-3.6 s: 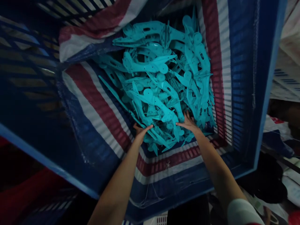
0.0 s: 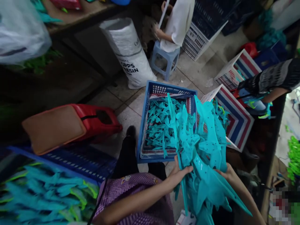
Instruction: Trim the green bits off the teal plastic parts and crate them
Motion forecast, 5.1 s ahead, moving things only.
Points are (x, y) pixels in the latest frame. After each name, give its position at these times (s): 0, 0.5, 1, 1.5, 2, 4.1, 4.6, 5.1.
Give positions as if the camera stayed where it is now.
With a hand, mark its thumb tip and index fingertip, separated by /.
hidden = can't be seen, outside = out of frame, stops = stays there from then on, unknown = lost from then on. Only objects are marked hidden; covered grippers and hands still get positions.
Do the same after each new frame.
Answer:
bunch of teal plastic parts: (202, 159) (129, 166) hidden hidden hidden hidden hidden hidden
right hand: (212, 168)/(207, 162) (169, 192)/(176, 165) unknown

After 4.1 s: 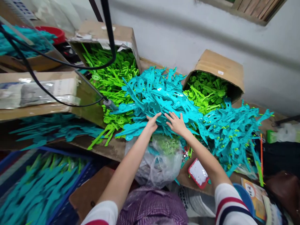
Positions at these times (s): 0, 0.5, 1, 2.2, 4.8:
right hand: (166, 123)/(163, 114) (159, 130)/(158, 122) (154, 142)/(150, 137) outside outside

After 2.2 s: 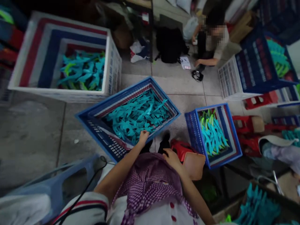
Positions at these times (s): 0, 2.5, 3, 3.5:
left hand: (150, 131)/(148, 130) (154, 113)/(153, 114) stops
right hand: (164, 154)/(162, 149) (157, 111)/(160, 105) (158, 110)/(160, 107) unknown

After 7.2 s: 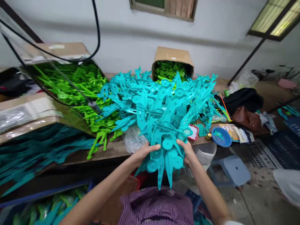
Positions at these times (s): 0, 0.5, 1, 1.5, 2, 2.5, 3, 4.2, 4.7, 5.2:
bunch of teal plastic parts: (165, 122) (147, 100) (163, 91) (161, 92) (141, 89) (139, 87) (140, 90) (141, 88) (141, 88) hidden
left hand: (160, 147)/(162, 137) (143, 114)/(145, 113) (160, 103)/(161, 102) (164, 103)/(163, 103) (152, 93)/(151, 95) (148, 91)/(150, 93) (148, 90)/(149, 94) (148, 114)/(148, 115) unknown
right hand: (177, 141)/(176, 136) (157, 108)/(157, 107) (172, 98)/(171, 98) (173, 97)/(171, 97) (154, 87)/(157, 89) (157, 76)/(157, 82) (161, 86)/(163, 82) (188, 130)/(188, 129) (175, 173)/(174, 170) (178, 182)/(177, 178)

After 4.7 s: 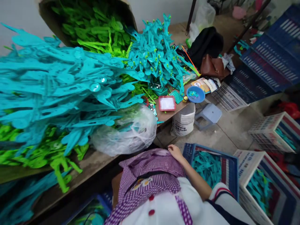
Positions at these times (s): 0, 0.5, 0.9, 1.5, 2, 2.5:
white woven resin sack: (183, 121) (183, 121) (183, 121) (194, 116) (190, 119) (191, 127)
right hand: (170, 150)/(167, 148) (175, 153)/(173, 151) (185, 162)/(183, 159) (182, 117)/(181, 116) (183, 136)/(184, 136) (187, 146)/(187, 146)

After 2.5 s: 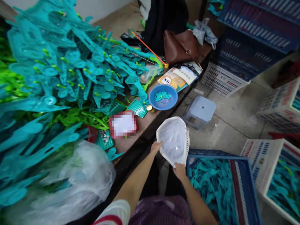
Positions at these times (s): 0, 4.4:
white woven resin sack: (173, 141) (150, 152)
right hand: (175, 169)/(175, 167) (162, 188)/(167, 186)

